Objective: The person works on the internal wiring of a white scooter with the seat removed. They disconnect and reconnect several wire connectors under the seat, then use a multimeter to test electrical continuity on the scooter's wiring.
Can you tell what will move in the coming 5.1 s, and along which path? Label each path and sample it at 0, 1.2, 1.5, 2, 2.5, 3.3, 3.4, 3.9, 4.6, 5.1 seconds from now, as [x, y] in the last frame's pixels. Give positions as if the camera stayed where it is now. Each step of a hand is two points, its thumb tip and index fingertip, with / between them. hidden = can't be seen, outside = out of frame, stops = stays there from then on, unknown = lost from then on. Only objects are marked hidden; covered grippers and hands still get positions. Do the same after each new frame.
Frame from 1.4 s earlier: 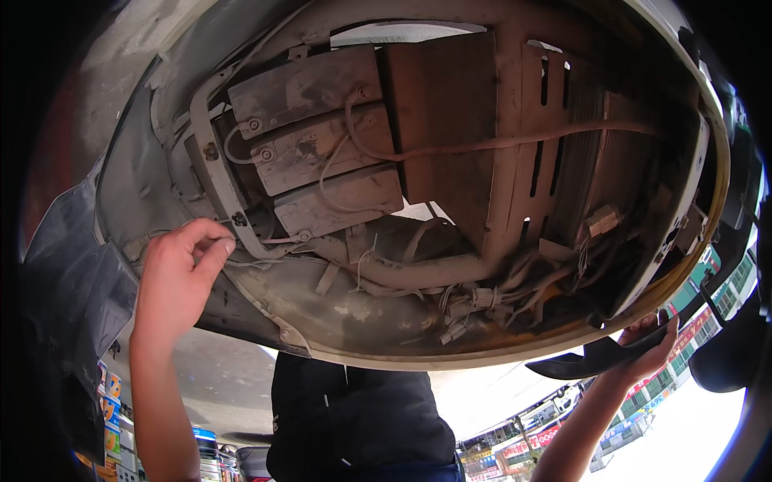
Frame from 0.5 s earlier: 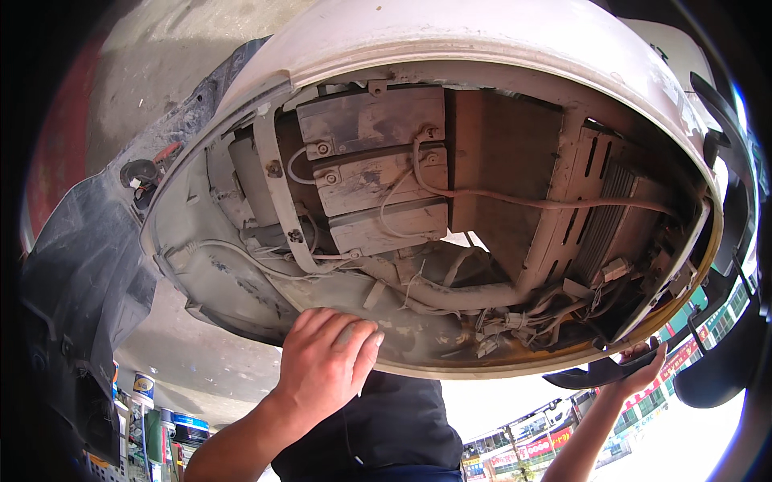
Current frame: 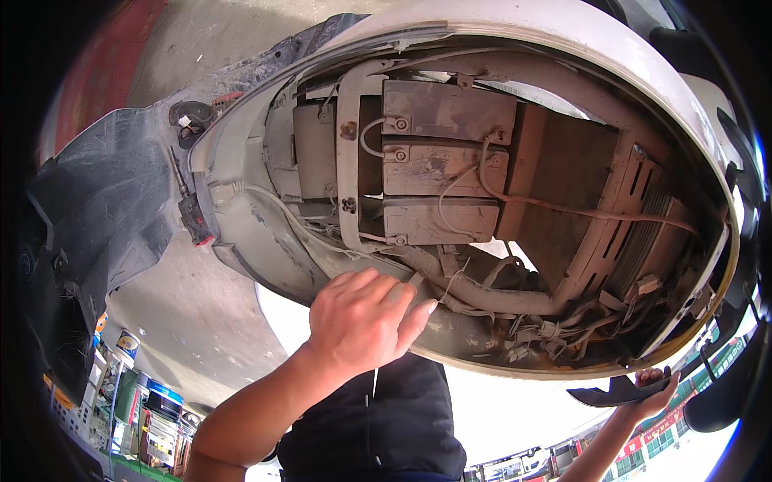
left hand: [423, 305]/[404, 301] [321, 226]/[330, 212] [325, 202]/[339, 188] [330, 208]/[333, 197] [345, 195]/[348, 200] [324, 216]/[320, 208] [315, 226]/[309, 218] [286, 239]/[291, 242] [302, 174]/[313, 172] [304, 196]/[301, 187]

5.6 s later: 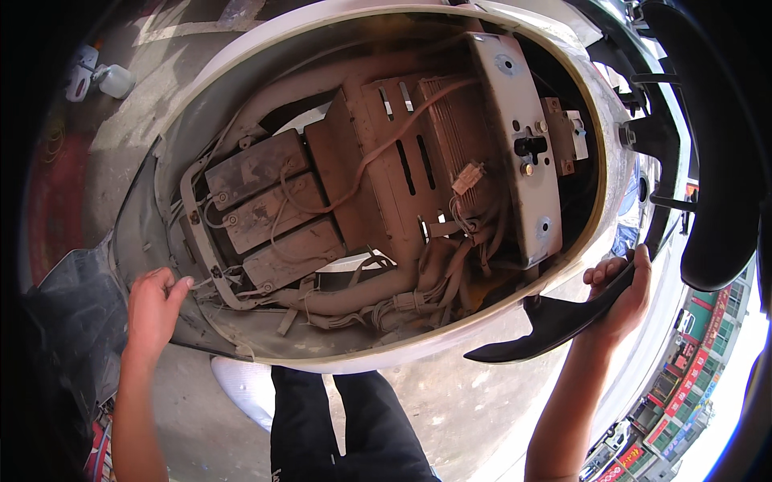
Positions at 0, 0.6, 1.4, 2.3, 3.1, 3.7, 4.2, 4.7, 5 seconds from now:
left hand: [184, 296]/[175, 281] [172, 282]/[170, 286] [173, 281]/[171, 300] [184, 297]/[183, 302] [424, 303]/[453, 288] [401, 295]/[430, 301] [400, 316]/[438, 307] [328, 264]/[304, 265] [326, 304]/[341, 279]
right hand: [644, 248]/[624, 255] [639, 248]/[622, 261] [631, 257]/[618, 262] [654, 269]/[628, 266] [651, 256]/[628, 257] [645, 263]/[624, 262] [649, 267]/[625, 266] [643, 259]/[622, 267] [650, 262]/[625, 263]

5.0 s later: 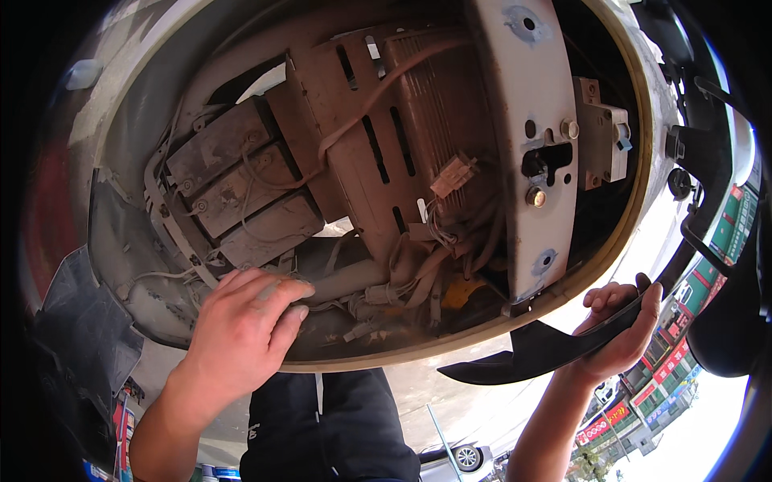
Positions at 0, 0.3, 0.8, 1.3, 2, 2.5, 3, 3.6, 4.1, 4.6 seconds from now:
wiring bundle with small black module and white connectors: [384, 298] [393, 292] [410, 283] [426, 273] [423, 263] hidden hidden hidden hidden hidden
left hand: [294, 312]/[305, 287] [401, 328]/[425, 315] [389, 316]/[392, 306] [402, 318]/[394, 320] [401, 304]/[399, 300] [397, 305]/[381, 300] [568, 380]/[504, 336] [635, 286]/[562, 269] [641, 240]/[582, 233] [646, 228]/[592, 218]
right hand: [662, 289]/[635, 277] [667, 292]/[640, 273] [665, 290]/[638, 274] [664, 295]/[635, 279] [665, 290]/[624, 308] [637, 260]/[624, 258] [385, 298]/[380, 295] [333, 298]/[321, 293] [341, 301]/[329, 296] [340, 296]/[327, 291]

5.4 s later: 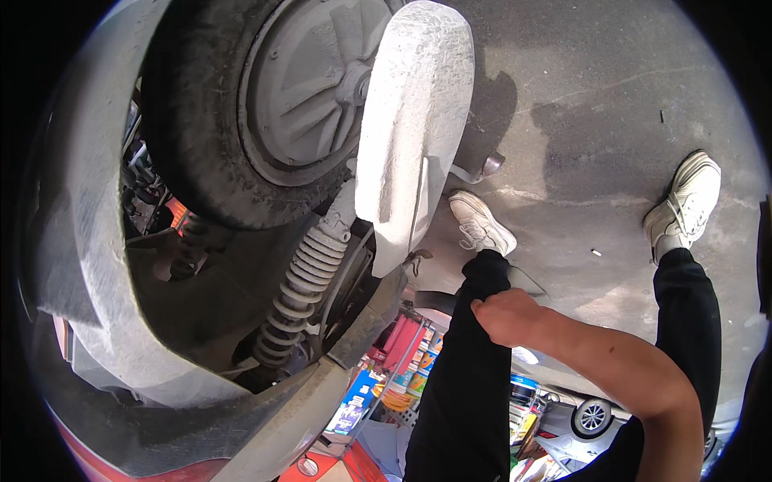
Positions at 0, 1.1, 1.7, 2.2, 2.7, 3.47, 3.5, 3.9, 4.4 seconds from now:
wiring bundle with small black module and white connectors: hidden [260, 421] [268, 421] [277, 420] [256, 421] [243, 400] [241, 399] [247, 383] [249, 385]
left hand: outside/[205, 471] [268, 478]/[262, 463] [297, 435]/[291, 432] [292, 430]/[294, 425] [267, 412]/[261, 413] [245, 387]/[238, 384] [241, 387]/[232, 385] [230, 360]/[216, 351] [229, 366]/[223, 355]

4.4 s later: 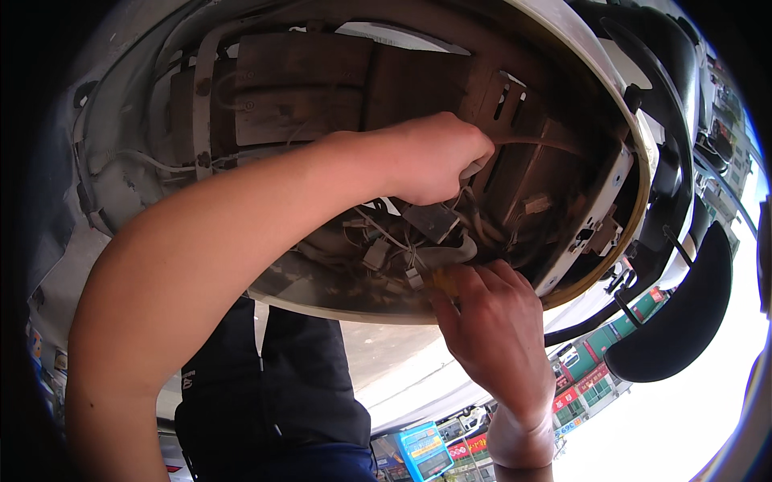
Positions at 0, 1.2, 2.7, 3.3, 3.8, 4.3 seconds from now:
wiring bundle with small black module and white connectors: [431, 222] [410, 209] [424, 223] [423, 227] [424, 232] [425, 234]
left hand: [453, 190]/[454, 173] [410, 234]/[390, 217] [420, 243]/[419, 214] [414, 246]/[407, 228] [402, 203]/[383, 193] [398, 187]/[377, 185]
right hand: [451, 300]/[458, 294] [435, 234]/[444, 214] [443, 234]/[444, 220] [431, 243]/[442, 227] [543, 207]/[565, 162] [455, 259]/[471, 236]

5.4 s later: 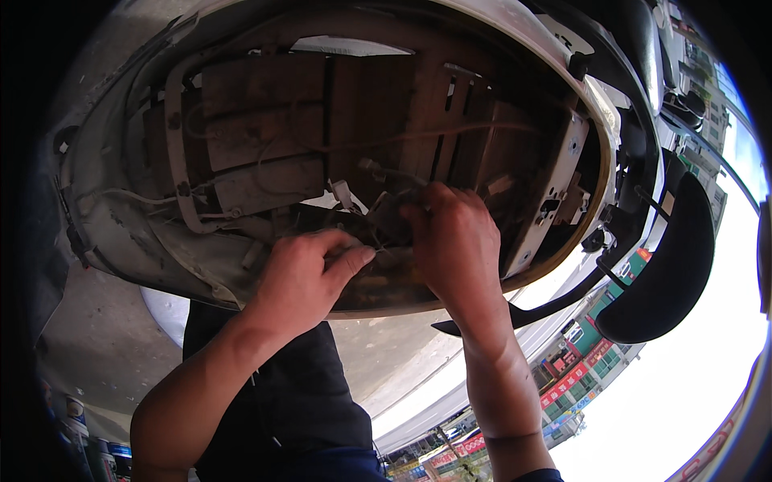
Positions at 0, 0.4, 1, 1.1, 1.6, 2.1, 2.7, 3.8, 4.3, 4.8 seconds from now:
wiring bundle with small black module and white connectors: [388, 217] [386, 215] [388, 218] [389, 218] [392, 224] [377, 192] [386, 200] [395, 203] [375, 178] [370, 172]
left hand: [358, 244]/[348, 246] [343, 176]/[347, 190] [354, 194]/[353, 181] [353, 199]/[352, 185] [354, 193]/[350, 179] [360, 237]/[364, 221] [377, 220]/[369, 188] [359, 217]/[386, 193] [362, 219]/[376, 198] [332, 190]/[348, 176]
right hand: [414, 210]/[426, 208] [416, 211]/[428, 211] [415, 212]/[427, 210] [415, 214]/[429, 212] [413, 247]/[426, 216] [387, 207]/[406, 196] [428, 246]/[426, 229] [390, 261]/[403, 247] [315, 219]/[325, 199] [321, 243]/[336, 220]

